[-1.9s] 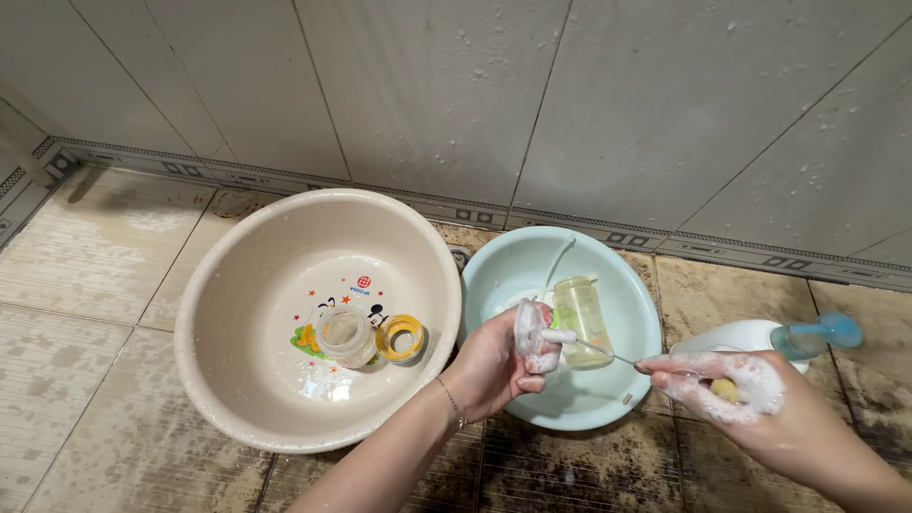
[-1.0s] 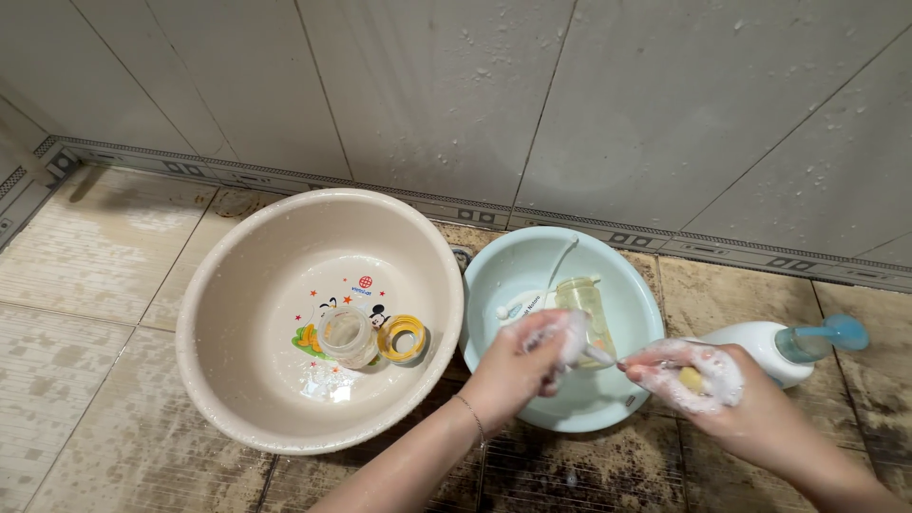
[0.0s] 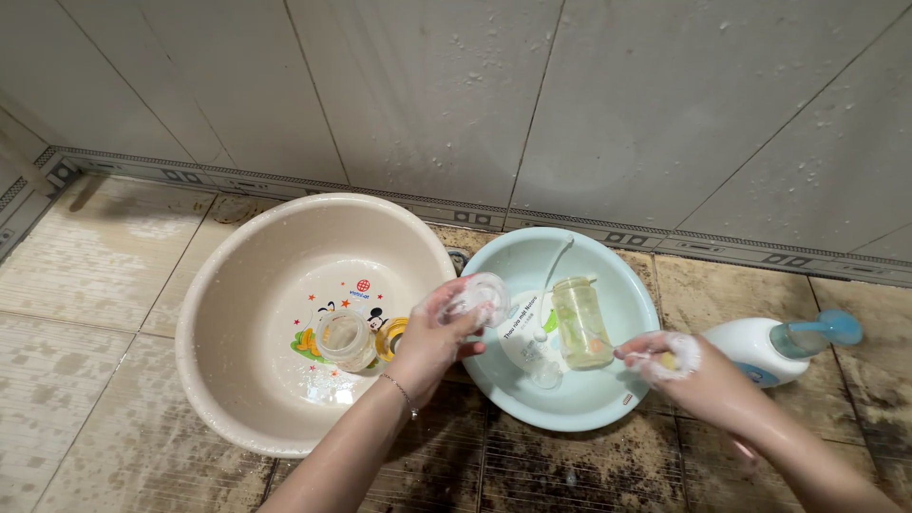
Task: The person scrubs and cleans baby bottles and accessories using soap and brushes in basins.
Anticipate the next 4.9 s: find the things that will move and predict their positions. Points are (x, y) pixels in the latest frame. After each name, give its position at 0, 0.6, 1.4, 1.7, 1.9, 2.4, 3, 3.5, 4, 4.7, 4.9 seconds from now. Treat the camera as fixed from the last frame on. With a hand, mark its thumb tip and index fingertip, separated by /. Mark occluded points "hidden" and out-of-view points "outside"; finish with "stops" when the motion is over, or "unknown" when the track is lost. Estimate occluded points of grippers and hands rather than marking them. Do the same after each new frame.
clear silicone bottle nipple: (480, 299) (396, 339) stops
clear silicone spout with stem: (547, 373) (547, 373) (577, 347) (584, 341) (579, 344) (566, 355) (570, 354) (590, 355) (584, 346) (593, 355) (595, 354)
yellow sponge brush with pink handle: (691, 385) (668, 384) (623, 392) (628, 379) (640, 391) (610, 411) (616, 414) (655, 419) (662, 425) (659, 429) (648, 426)
thin wire brush with pink loop handle: (618, 355) (593, 335) (547, 324) (516, 316) stops
left hand: (480, 309)/(479, 283) (498, 345)/(507, 318) (550, 343)/(569, 336) (555, 329)/(565, 328) (572, 355)/(574, 333) (582, 355)/(585, 355) (576, 342)/(574, 347) (584, 370)/(595, 335) (580, 346)/(569, 351) (584, 346)/(581, 386) (593, 349)/(596, 348)
right hand: (631, 359)/(624, 355) (610, 347)/(606, 338) (609, 309)/(564, 318) (594, 334)/(589, 319) (592, 323)/(586, 321) (576, 352)/(570, 307) (594, 363)/(575, 327) (597, 344)/(586, 345) (606, 367)/(598, 369) (607, 374)/(607, 398) (600, 378)/(613, 410)

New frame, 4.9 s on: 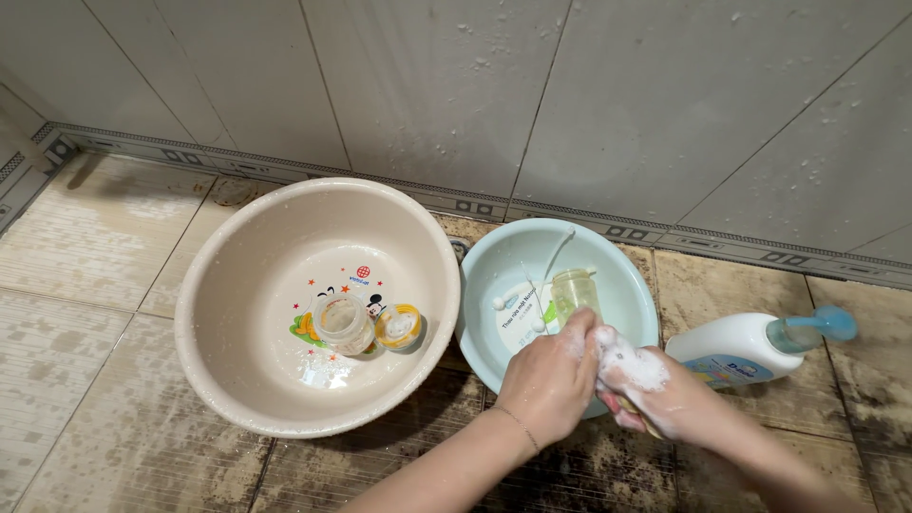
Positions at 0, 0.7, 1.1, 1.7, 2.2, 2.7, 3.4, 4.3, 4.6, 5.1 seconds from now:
clear silicone spout with stem: (598, 346) (599, 346) (608, 352) (608, 357) (604, 364) (604, 372) (617, 352) (650, 323) (653, 342) (635, 384)
yellow sponge brush with pink handle: (648, 419) (637, 420) (642, 416) (657, 374) (679, 384) (640, 391) (674, 369) (657, 369) (649, 389) (634, 429)
left hand: (598, 340)/(600, 340) (587, 341)/(598, 327) (593, 344)/(601, 340) (595, 336)/(597, 333) (594, 354)/(614, 370) (594, 347)/(627, 358) (622, 344)/(631, 349) (637, 383)/(643, 333) (641, 396)/(654, 354) (628, 431)/(633, 398)
right hand: (601, 370)/(613, 402) (608, 347)/(615, 351) (617, 342)/(619, 347) (609, 340)/(606, 311) (678, 304)/(654, 285) (606, 388)/(601, 334) (639, 344)/(619, 321) (672, 301)/(629, 297) (657, 338)/(646, 316) (658, 374)/(630, 367)

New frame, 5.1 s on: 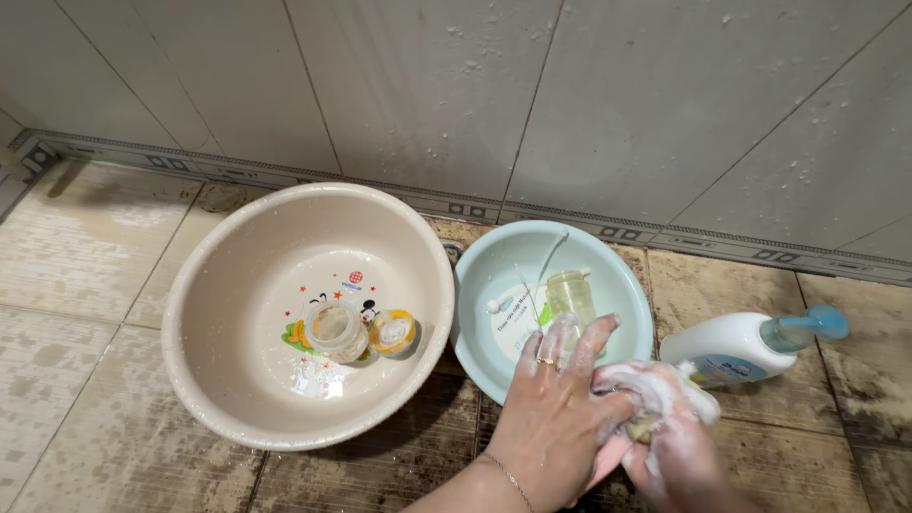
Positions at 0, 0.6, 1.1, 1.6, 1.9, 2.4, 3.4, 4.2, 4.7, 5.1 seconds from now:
clear silicone spout with stem: (631, 389) (589, 321) (529, 329) (514, 324) (508, 336) (505, 312) (524, 312) (526, 324) (539, 332) (514, 314)
yellow sponge brush with pink handle: (631, 433) (640, 365) (604, 364) (582, 363) (558, 339) (608, 372) (615, 375) (623, 381) stops
thin wire brush with pink loop handle: (537, 316) hidden hidden hidden (533, 295) (565, 354) (583, 371) (594, 376) (601, 385) (597, 392)
left hand: (626, 439)/(630, 405) (585, 315)/(591, 325) (511, 324)/(523, 303) (500, 321)/(512, 312) (490, 320)/(512, 322) (487, 306)/(505, 303) (515, 319)/(520, 307) (530, 334)/(523, 312) (547, 345)/(536, 326) (520, 316)/(506, 305)
right hand: (654, 377)/(626, 371) (612, 291)/(569, 288) (530, 321)/(531, 322) (513, 342)/(517, 332) (533, 311)/(528, 284) (570, 365)/(561, 362) (573, 369)/(562, 365) (578, 360)/(564, 354) (562, 348)/(564, 345) (577, 370)/(577, 363)

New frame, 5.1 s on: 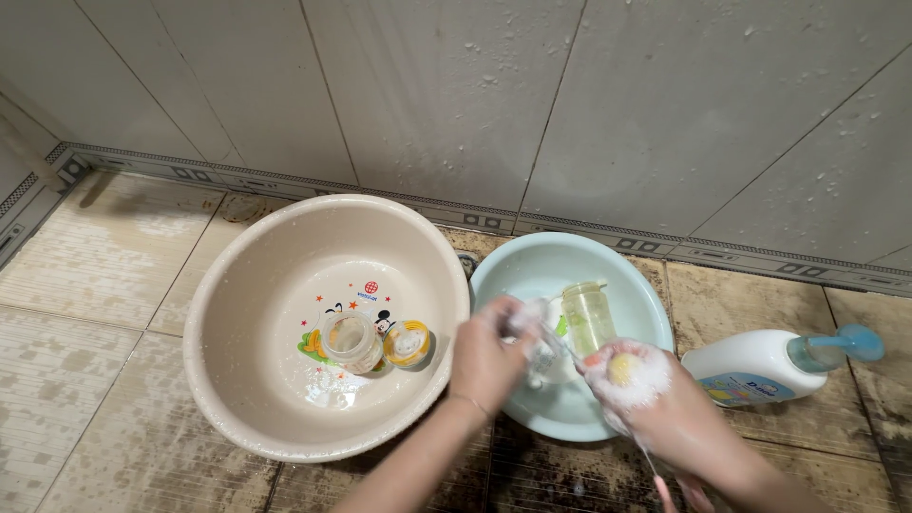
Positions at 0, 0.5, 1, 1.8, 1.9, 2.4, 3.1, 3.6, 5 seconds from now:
clear silicone spout with stem: (529, 325) (530, 311) (565, 343) (572, 354) (571, 357) (584, 374) (586, 371) (591, 382) (566, 313)
yellow sponge brush with pink handle: (638, 395) (659, 406) (644, 399) (642, 399) (643, 400) (651, 409) (661, 418) (668, 398) (658, 384)
thin wire brush with pink loop handle: (613, 408) (620, 403) (643, 393) (636, 396) (634, 396) (644, 401) (659, 410) (657, 420) (638, 398)
left hand: (535, 327)/(520, 315) (522, 317)/(523, 302) (558, 338)/(560, 329) (577, 360)/(566, 345) (576, 361)/(566, 349) (576, 359)/(583, 355) (581, 371)/(581, 360) (594, 387)/(589, 377) (560, 332)/(555, 320)
right hand: (593, 383)/(593, 376) (608, 393)/(602, 392) (612, 339)/(600, 338) (600, 350)/(593, 357) (599, 353)/(594, 363) (605, 352)/(598, 370) (609, 370)/(609, 383) (615, 389)/(614, 388) (610, 371)/(621, 384)

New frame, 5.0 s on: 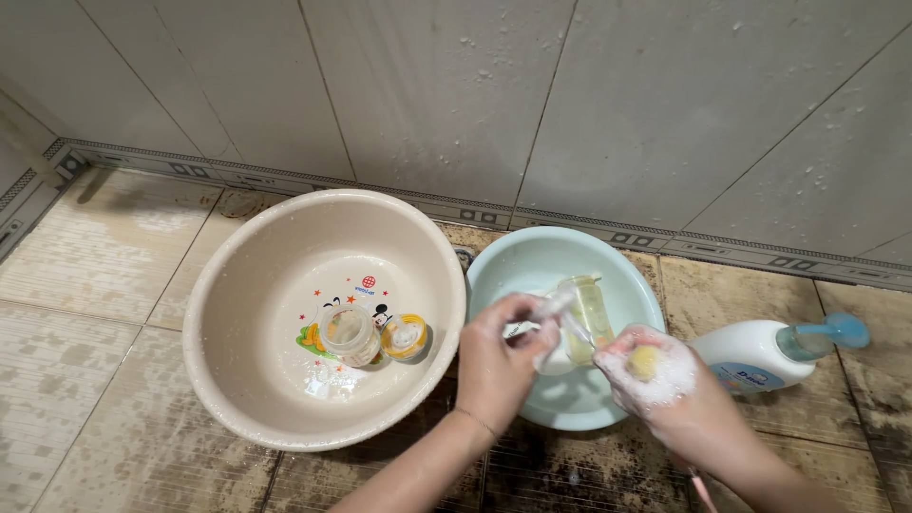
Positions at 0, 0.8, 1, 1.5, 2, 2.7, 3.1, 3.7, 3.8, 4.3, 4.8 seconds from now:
clear silicone spout with stem: (557, 305) (557, 305) (542, 294) (565, 317) (565, 299) (495, 268) (389, 289) (389, 278) stops
yellow sponge brush with pink handle: (647, 373) (652, 376) (645, 384) (649, 376) (699, 433) (709, 432) (683, 417) (642, 366) (638, 355) (679, 368) (675, 362)
thin wire brush with pink loop handle: (627, 388) (630, 389) (618, 393) (634, 395) (701, 364) (704, 366) (653, 382) (605, 323) (602, 322) (634, 333) (634, 333)
left hand: (552, 324)/(547, 312) (554, 329)/(546, 313) (544, 319)/(532, 307) (563, 338)/(547, 328) (562, 332)/(550, 317) (502, 285)/(491, 292) (391, 288)/(391, 284) (437, 282)/(444, 265) (502, 304)/(507, 287) (602, 317)/(566, 289) (591, 329)/(541, 292)
right hand: (600, 362)/(611, 374) (600, 363)/(612, 381) (594, 372)/(605, 387) (597, 366)/(609, 381) (665, 338)/(640, 339) (675, 347)/(661, 358) (626, 352)/(620, 365) (584, 320)/(585, 316) (579, 318)/(584, 312) (618, 324)/(640, 303) (637, 323)/(665, 283)

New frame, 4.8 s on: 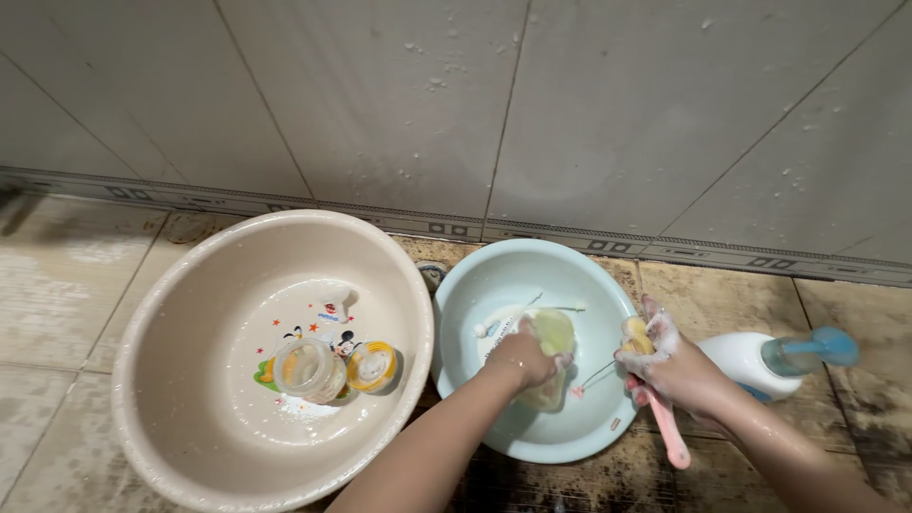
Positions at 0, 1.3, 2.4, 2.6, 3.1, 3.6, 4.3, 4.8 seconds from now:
yellow sponge brush with pink handle: (656, 393) (622, 407) (635, 431) (650, 426) (689, 401) (742, 377) (646, 450) (655, 433)
clear flexible straw: (549, 309) (583, 403) (587, 434) (600, 434) (592, 439) (613, 418) (601, 432) (577, 424)
translucent yellow-green baby bottle: (547, 359) (563, 511) stops
left hand: (565, 356)/(511, 314) (572, 395)/(577, 428) (594, 450)/(585, 443) (596, 449)/(586, 449) (526, 458)/(521, 471) (503, 450)/(497, 473) (610, 431)/(588, 419) (549, 411)/(533, 409)
right hand: (613, 352)/(640, 303) (598, 328)/(577, 347) (580, 379)/(571, 378) (593, 370)/(584, 368) (635, 345)/(620, 343) (679, 312)/(664, 311) (602, 364)/(583, 361) (607, 362)/(592, 352)

